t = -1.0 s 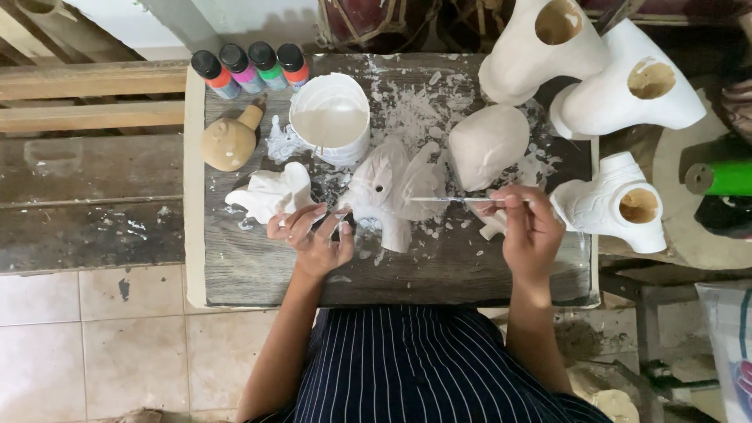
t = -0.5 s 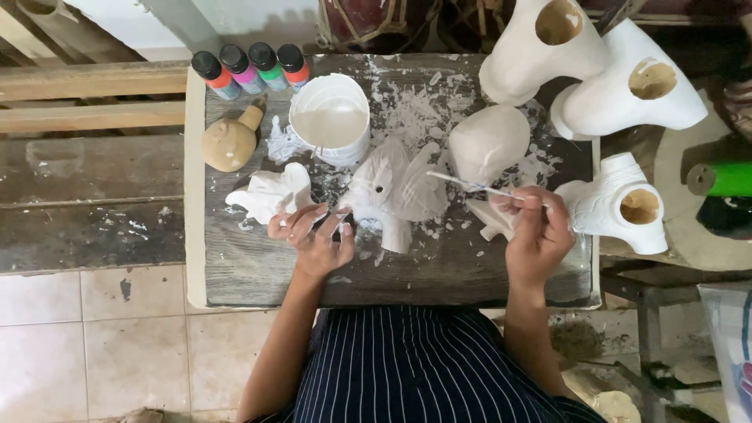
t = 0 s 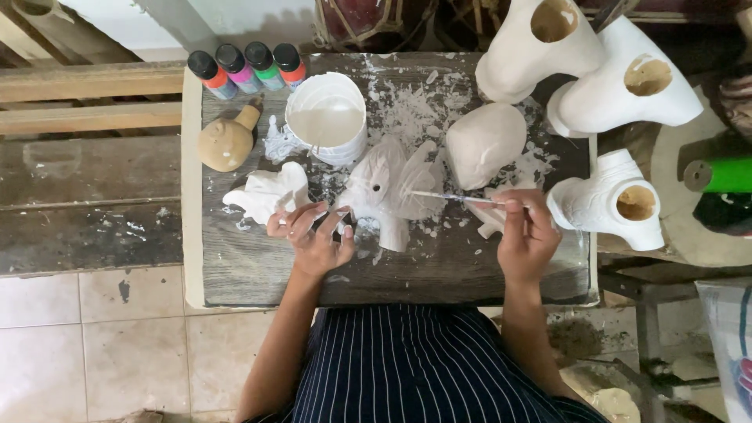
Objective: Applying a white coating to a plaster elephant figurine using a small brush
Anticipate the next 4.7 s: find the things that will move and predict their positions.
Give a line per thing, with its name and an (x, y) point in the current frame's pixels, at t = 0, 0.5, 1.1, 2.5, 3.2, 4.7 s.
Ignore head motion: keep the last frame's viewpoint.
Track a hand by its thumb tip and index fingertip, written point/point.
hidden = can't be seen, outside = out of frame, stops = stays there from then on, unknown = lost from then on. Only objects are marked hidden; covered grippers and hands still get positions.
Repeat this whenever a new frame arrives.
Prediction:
small paintbrush: (468, 199) (474, 187) (472, 183) (489, 174) (487, 174) (453, 205)
right hand: (516, 196)/(505, 203) (521, 196)/(507, 198) (514, 192)/(505, 197) (516, 184)/(508, 184) (522, 192)/(510, 189) (498, 208)/(484, 209)

